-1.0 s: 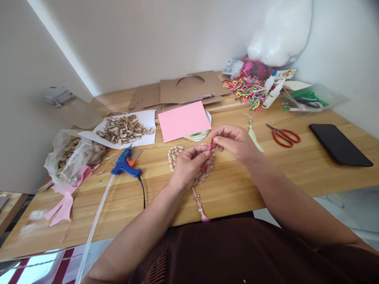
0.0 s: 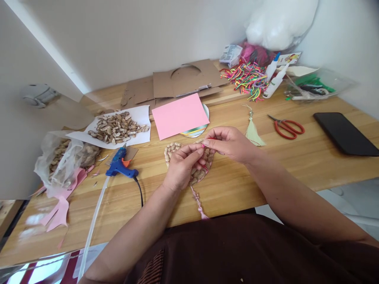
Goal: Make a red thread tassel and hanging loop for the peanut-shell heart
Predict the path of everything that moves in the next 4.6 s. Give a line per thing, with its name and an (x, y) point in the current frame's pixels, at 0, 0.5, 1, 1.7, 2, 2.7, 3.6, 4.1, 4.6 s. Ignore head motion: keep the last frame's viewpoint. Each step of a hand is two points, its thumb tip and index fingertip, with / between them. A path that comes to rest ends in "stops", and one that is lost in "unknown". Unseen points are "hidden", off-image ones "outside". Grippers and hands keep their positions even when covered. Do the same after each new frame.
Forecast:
pink thread tassel: (203, 151) (204, 150) (204, 148) (198, 143) (197, 145) (198, 145) (197, 147) (197, 150) (224, 109)
left hand: (205, 149)/(204, 149) (207, 150)/(206, 150) (207, 151)/(207, 151) (201, 147)/(201, 144) (197, 148)/(202, 145) (198, 149)/(200, 148) (197, 142)/(200, 144) (197, 141)/(206, 145) (206, 148)/(212, 151)
right hand: (202, 143)/(207, 146) (201, 142)/(210, 145) (199, 141)/(208, 146) (206, 140)/(203, 140) (200, 141)/(202, 144) (204, 146)/(204, 149) (199, 140)/(196, 139) (201, 137)/(204, 140) (227, 100)/(231, 105)

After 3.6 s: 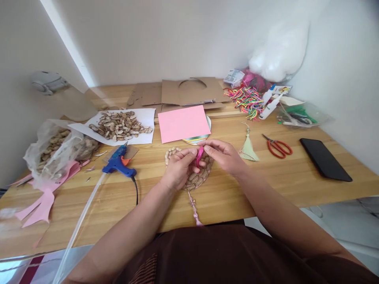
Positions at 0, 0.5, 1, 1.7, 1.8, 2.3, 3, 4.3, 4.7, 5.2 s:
pink thread tassel: (200, 155) (199, 157) (227, 124) hidden hidden hidden hidden hidden hidden hidden
bundle of multicolored threads: (246, 100) (246, 100) (246, 100) (236, 91) (236, 92) (246, 94) (246, 90) (241, 96) (243, 102) (243, 102)
left hand: (202, 150)/(203, 152) (199, 149)/(208, 153) (209, 156)/(213, 160) (216, 167)/(221, 168) (216, 166)/(220, 168) (217, 168)/(220, 168) (213, 166)/(216, 165) (212, 165)/(218, 168) unknown
right hand: (203, 148)/(199, 147) (205, 145)/(206, 149) (231, 116)/(233, 121) (232, 104)/(234, 101) (229, 106)/(231, 100) (244, 76)/(248, 81) (234, 112)/(235, 114) (232, 106)/(234, 104) (239, 81)/(243, 79) (249, 61)/(240, 72)

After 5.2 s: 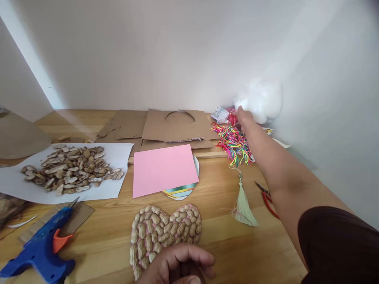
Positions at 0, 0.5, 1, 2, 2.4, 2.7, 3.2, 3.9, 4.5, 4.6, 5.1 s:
red thread tassel with yellow bead: (233, 119) (200, 198) (183, 268) (181, 277) (180, 262) (182, 250) (185, 258) (182, 248) (179, 249) (179, 249) (184, 240)
right hand: (235, 105)/(227, 112) (235, 167)/(214, 178) (217, 258)/(204, 261) (191, 248)/(196, 244) (196, 245)/(201, 237) (197, 243)/(202, 236) (199, 239)/(204, 234) (201, 233)/(208, 234) (188, 247)/(190, 239) (189, 245)/(190, 240) (190, 241)/(189, 236)

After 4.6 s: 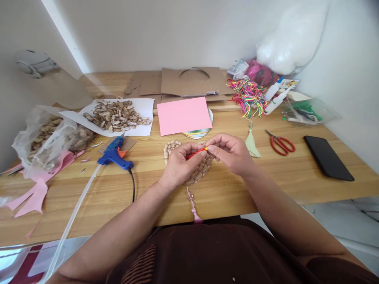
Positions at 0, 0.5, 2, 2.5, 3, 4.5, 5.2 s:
left hand: (209, 153)/(206, 150) (210, 152)/(205, 152) (211, 152)/(206, 158) (207, 153)/(205, 155) (203, 156)/(206, 155) (200, 155)/(203, 153) (204, 147)/(202, 155)
right hand: (206, 148)/(207, 148) (206, 151)/(206, 148) (207, 148)/(212, 152) (204, 148)/(209, 150) (202, 154)/(206, 154) (204, 154)/(203, 155) (206, 148)/(208, 149)

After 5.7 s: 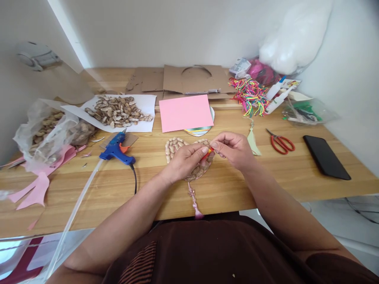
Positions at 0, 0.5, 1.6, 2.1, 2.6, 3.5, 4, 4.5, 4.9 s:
red-handled scissors: (280, 142) (280, 142) (278, 141) (287, 145) (269, 191) (264, 188) (264, 188) (263, 187) (268, 183)
left hand: (213, 146)/(210, 162) (213, 153)/(214, 160) (210, 152)/(212, 160) (209, 151)/(211, 158) (211, 155)/(213, 163) (214, 158)/(214, 166) (214, 158)/(214, 167) (213, 158)/(214, 167) (215, 161)/(213, 169)
right hand: (209, 143)/(211, 148) (213, 141)/(214, 145) (280, 146)/(279, 145) (275, 152)/(274, 149) (245, 183)/(238, 195) (238, 187)/(236, 192) (238, 187)/(237, 192) (238, 187)/(237, 192) (239, 177)/(243, 193)

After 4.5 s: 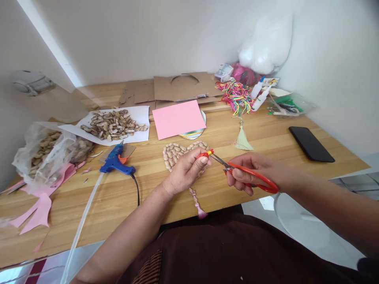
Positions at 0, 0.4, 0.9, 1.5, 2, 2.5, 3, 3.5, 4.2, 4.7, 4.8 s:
red thread tassel with yellow bead: (205, 154) (207, 156) (207, 157) (208, 158) (207, 159) (206, 155) (206, 155) (206, 157) (209, 162) (211, 164) (211, 165)
red-handled scissors: (246, 174) (249, 170) (245, 175) (242, 175) (244, 171) (249, 172) (245, 173) (244, 173) (250, 167) stops
left hand: (207, 157)/(210, 165) (210, 160)/(210, 167) (212, 161)/(210, 169) (212, 161)/(209, 171) (213, 163)/(211, 172) (211, 159)/(210, 167) (212, 159)/(210, 167) (213, 160)/(208, 169) (218, 166)/(212, 172) (220, 168)/(211, 176) (220, 170)/(213, 177)
right hand: (230, 179)/(232, 185) (231, 170)/(238, 185) (228, 181)/(245, 181) (227, 180)/(240, 182) (231, 156)/(239, 184) (234, 166)/(239, 186) (228, 170)/(234, 184) (226, 174)/(234, 183) (232, 165)/(245, 182) (232, 167)/(248, 185) (235, 164)/(250, 184)

